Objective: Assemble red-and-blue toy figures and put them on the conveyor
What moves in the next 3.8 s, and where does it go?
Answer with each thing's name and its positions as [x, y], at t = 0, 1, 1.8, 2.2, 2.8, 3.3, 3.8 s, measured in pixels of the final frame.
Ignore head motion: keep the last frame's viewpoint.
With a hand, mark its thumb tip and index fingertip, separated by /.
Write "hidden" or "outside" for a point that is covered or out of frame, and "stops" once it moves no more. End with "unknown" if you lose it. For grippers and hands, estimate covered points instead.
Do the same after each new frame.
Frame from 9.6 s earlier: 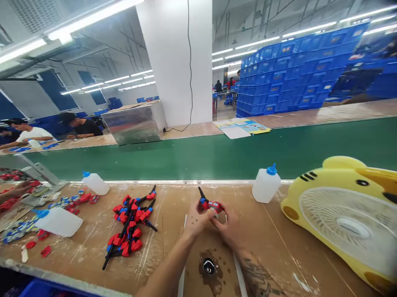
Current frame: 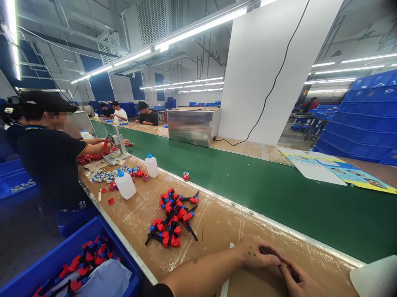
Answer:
red-and-blue toy body: [186, 176] [186, 176] [198, 181] [272, 239] outside [357, 296] [329, 277]
red-and-blue toy part with black stick: hidden hidden [148, 221] [155, 215] outside outside [259, 235]
left hand: [280, 261]/[285, 257] [158, 228]/[165, 219] [149, 224]/[151, 222] [157, 223]/[156, 207] outside outside [264, 249]/[255, 230]
right hand: [280, 261]/[275, 259] [260, 244]/[261, 246] [200, 187]/[199, 181] [270, 233]/[261, 222] [324, 266]/[305, 250] [313, 269]/[301, 255] [297, 273]/[290, 250]

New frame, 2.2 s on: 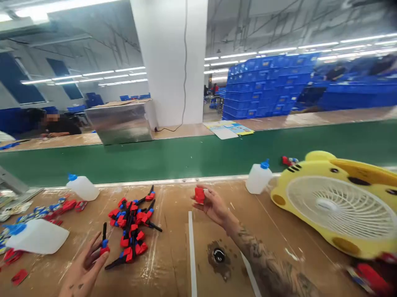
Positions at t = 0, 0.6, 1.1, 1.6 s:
red-and-blue toy body: [199, 196] [246, 197] [245, 197] [233, 197]
red-and-blue toy part with black stick: [104, 243] [214, 258] [220, 260] [201, 195]
left hand: [110, 249]/[104, 233] [202, 258]/[220, 264] [207, 259]/[226, 265] [206, 203]/[199, 193]
right hand: [204, 190]/[199, 186] [234, 191]/[226, 187] [230, 196]/[225, 192] [224, 204]/[219, 193]

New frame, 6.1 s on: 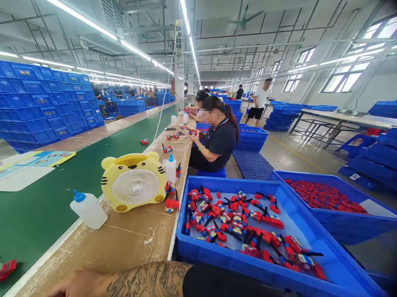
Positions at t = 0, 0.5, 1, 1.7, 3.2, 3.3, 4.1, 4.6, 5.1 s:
white squeeze bottle with blue nozzle: [89, 210] [89, 210] [85, 219] outside outside outside outside [94, 275] [82, 221]

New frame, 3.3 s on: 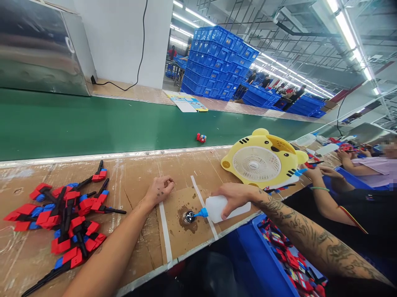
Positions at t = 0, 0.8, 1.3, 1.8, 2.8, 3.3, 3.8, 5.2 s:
white squeeze bottle with blue nozzle: [223, 207] [220, 205] [214, 177] [212, 148] stops
left hand: [172, 183]/[172, 187] [172, 183]/[173, 187] [173, 183]/[172, 186] [172, 182]/[172, 186] [172, 184]/[172, 188] [169, 185]/[171, 181] [171, 184]/[174, 180] [59, 258]/[60, 249]
right hand: [224, 221]/[219, 205] [221, 218]/[213, 202] [212, 185]/[208, 171] [210, 146]/[216, 143] [174, 175]/[173, 179] [177, 178]/[173, 181] [174, 178]/[171, 178] [177, 174]/[172, 175]

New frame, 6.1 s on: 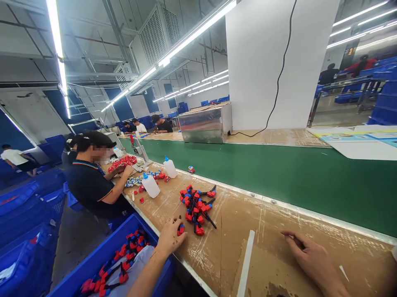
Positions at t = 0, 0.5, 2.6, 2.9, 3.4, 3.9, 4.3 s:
red-and-blue toy body: [192, 169] [192, 169] [226, 176] [304, 228] [335, 239] [394, 264] outside
red-and-blue toy part with black stick: [181, 229] [193, 220] hidden [258, 206] [263, 207] [290, 279] outside
left hand: [184, 234]/[184, 226] [200, 223]/[199, 212] unknown
right hand: [287, 238]/[283, 236] [287, 236]/[280, 234] [246, 197]/[249, 189] [313, 239]/[311, 229] [331, 246]/[326, 231] [343, 249]/[335, 236] [343, 249]/[336, 236]

